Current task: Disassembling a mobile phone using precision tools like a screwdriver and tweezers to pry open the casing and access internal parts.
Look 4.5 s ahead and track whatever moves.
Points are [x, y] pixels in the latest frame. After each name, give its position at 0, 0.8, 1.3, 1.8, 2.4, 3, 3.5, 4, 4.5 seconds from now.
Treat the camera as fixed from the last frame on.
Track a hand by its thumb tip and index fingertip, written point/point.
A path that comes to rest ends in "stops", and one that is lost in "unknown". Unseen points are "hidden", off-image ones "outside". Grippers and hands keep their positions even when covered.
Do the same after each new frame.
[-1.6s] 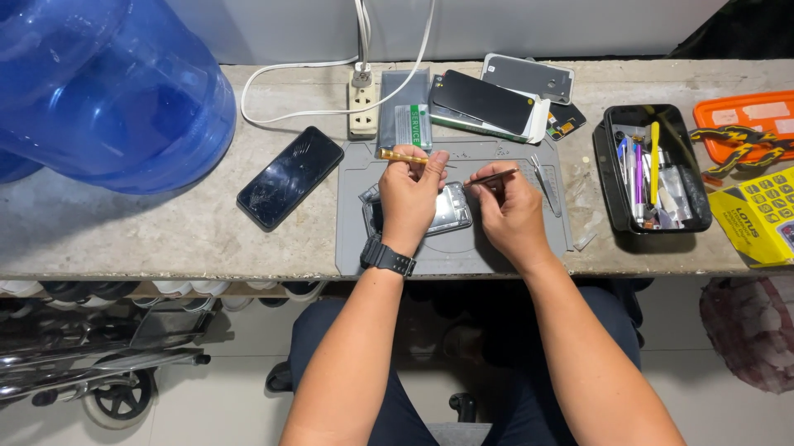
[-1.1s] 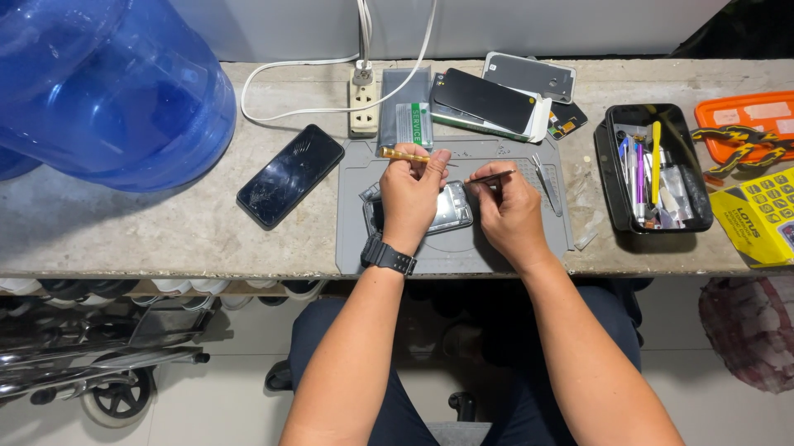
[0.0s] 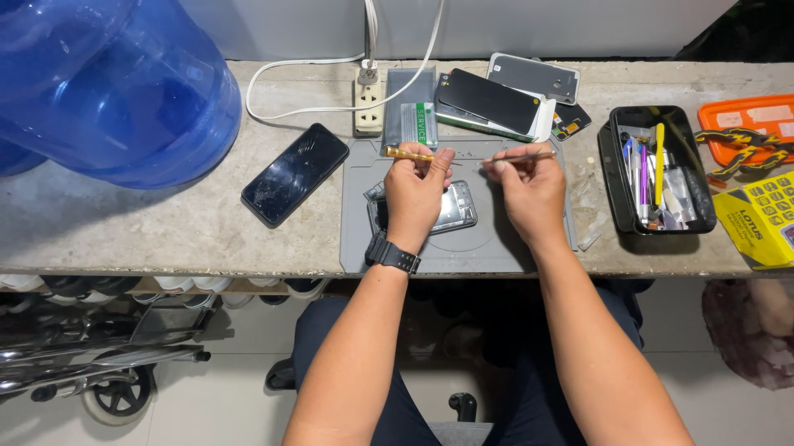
opened blue-edged smartphone: [428, 209] [428, 209] [428, 209] [428, 209] [427, 214] [428, 217] [464, 143] [447, 158] [441, 155]
gold precision screwdriver: [419, 156] [421, 156] [436, 151] hidden hidden hidden hidden hidden hidden
dark metal tweezers: [519, 157] [531, 159] [518, 188] [524, 193] [532, 199] stops
left hand: [451, 148]/[436, 160] [446, 152]/[436, 155] [451, 154]/[451, 140] [486, 193]/[489, 184] [365, 232]/[361, 208] [386, 235]/[373, 213] [476, 171]/[437, 127] [446, 178]/[432, 143] [439, 175]/[423, 148]
right hand: [500, 160]/[507, 154] [520, 157]/[525, 150] [525, 204]/[534, 198] [498, 192]/[485, 189] [463, 229]/[456, 197] [453, 218]/[443, 201] [479, 174]/[477, 152] [456, 194]/[456, 162] [451, 211]/[452, 166]

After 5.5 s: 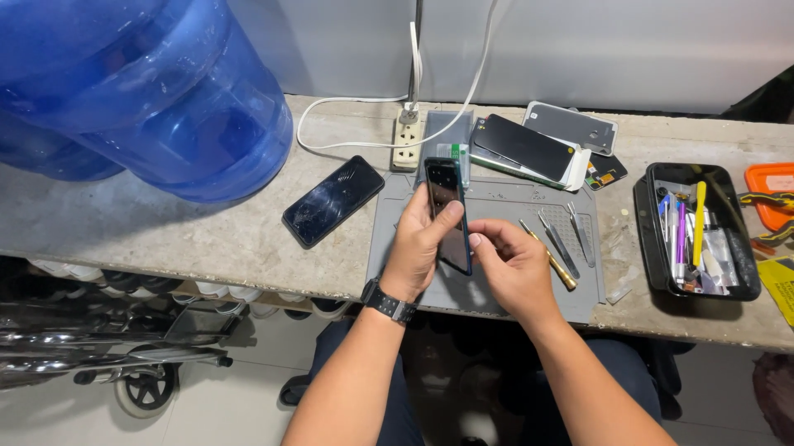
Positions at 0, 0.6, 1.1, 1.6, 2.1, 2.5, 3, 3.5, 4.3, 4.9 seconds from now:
opened blue-edged smartphone: [449, 214] [455, 221] [464, 228] [462, 225] [441, 210] [439, 210] [454, 218] [456, 224] [465, 233] [467, 240]
left hand: [458, 200]/[451, 177] [477, 206]/[447, 169] [470, 208]/[457, 180] [463, 200]/[463, 187] [434, 196]/[429, 189] [453, 194]/[418, 160] [465, 215]/[433, 164] [468, 224]/[440, 173] [477, 235]/[459, 183] [479, 243]/[461, 191]
right hand: [475, 239]/[471, 225] [470, 245]/[475, 217] [471, 248]/[474, 227] [470, 243]/[473, 225] [468, 249]/[469, 226] [466, 259]/[464, 235] [466, 262]/[460, 248] [464, 258]/[462, 256] [480, 257]/[504, 183] [494, 243]/[501, 194]

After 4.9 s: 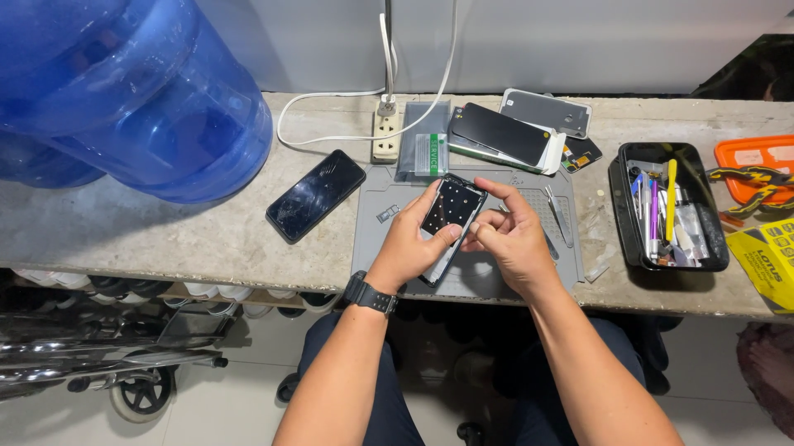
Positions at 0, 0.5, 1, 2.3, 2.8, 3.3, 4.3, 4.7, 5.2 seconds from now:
opened blue-edged smartphone: [448, 227] [444, 226] [443, 227] [475, 177] [407, 207] [415, 212] [413, 217] stops
left hand: [459, 229]/[440, 179] [457, 226]/[433, 176] [455, 227]/[434, 177] [434, 194]/[422, 169] [404, 186]/[374, 156] [418, 196]/[381, 149] [427, 204]/[389, 141] [428, 208]/[396, 142] [431, 214]/[401, 149]
right hand: [474, 229]/[479, 180] [468, 231]/[476, 181] [467, 233]/[478, 181] [501, 195]/[538, 181] [447, 238]/[435, 219] [443, 254]/[433, 226] [434, 264]/[430, 234] [435, 265]/[434, 239] [433, 269]/[435, 240]

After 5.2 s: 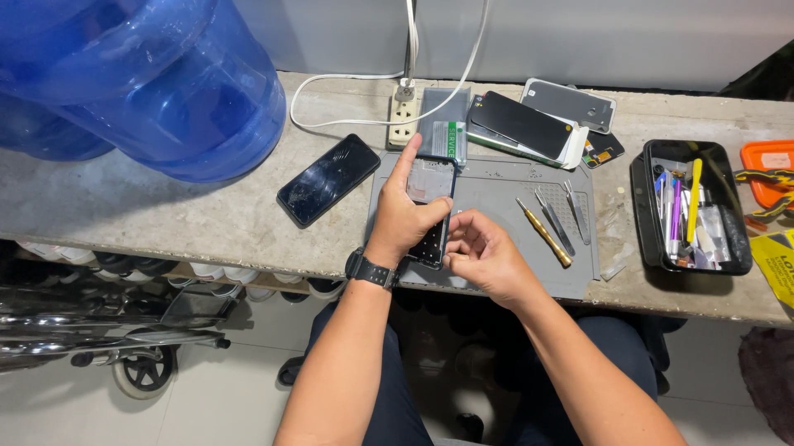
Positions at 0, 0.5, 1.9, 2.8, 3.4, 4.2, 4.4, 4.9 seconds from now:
opened blue-edged smartphone: [429, 211] [429, 215] [436, 214] [456, 212] [444, 207] [443, 195] [446, 195] [439, 192]
purple-handled precision knife: [676, 214] [676, 214] [676, 214] [685, 217] [717, 158] [550, 194] [533, 200] [526, 207]
left hand: [448, 204]/[419, 135] [441, 202]/[413, 142] [450, 204]/[419, 139] [464, 194]/[461, 154] [449, 184]/[449, 169] [448, 176]/[438, 165] [464, 177]/[447, 164] [465, 176]/[438, 160]
right hand: [445, 260]/[448, 231] [440, 265]/[441, 209] [455, 236]/[450, 217] [712, 213]/[699, 206] [706, 164]/[691, 154] [519, 201]/[523, 190] [502, 212]/[506, 202] [491, 219]/[496, 210]

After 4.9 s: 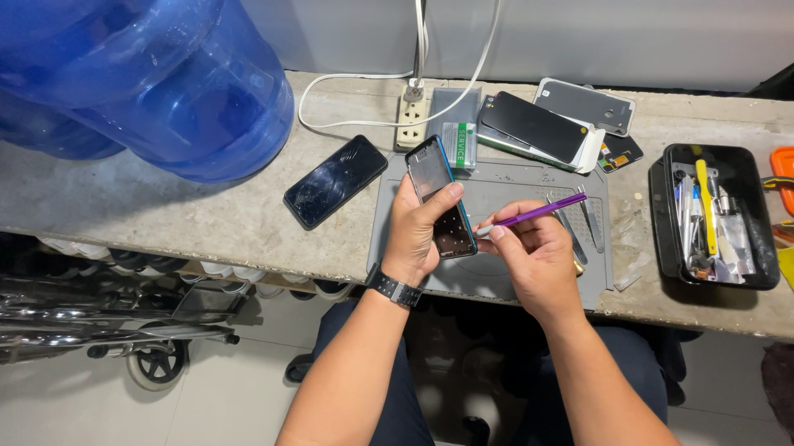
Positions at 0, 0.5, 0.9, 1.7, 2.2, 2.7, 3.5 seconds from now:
opened blue-edged smartphone: [442, 198] [436, 196] [432, 196] [432, 191] [446, 184] [440, 180] [432, 180]
purple-handled precision knife: [531, 214] [527, 216] [519, 226] [507, 241] [512, 246] [490, 271] [481, 278]
left hand: [468, 183]/[441, 165] [467, 182]/[432, 165] [464, 182]/[423, 166] [462, 186]/[425, 159] [475, 204]/[420, 156] [481, 209]/[431, 161] [462, 216]/[405, 145]
right hand: [495, 227]/[500, 217] [490, 227]/[495, 218] [482, 229]/[489, 220] [483, 226]/[478, 223] [493, 218]/[485, 221] [485, 229]/[470, 234] [474, 237]/[459, 240]

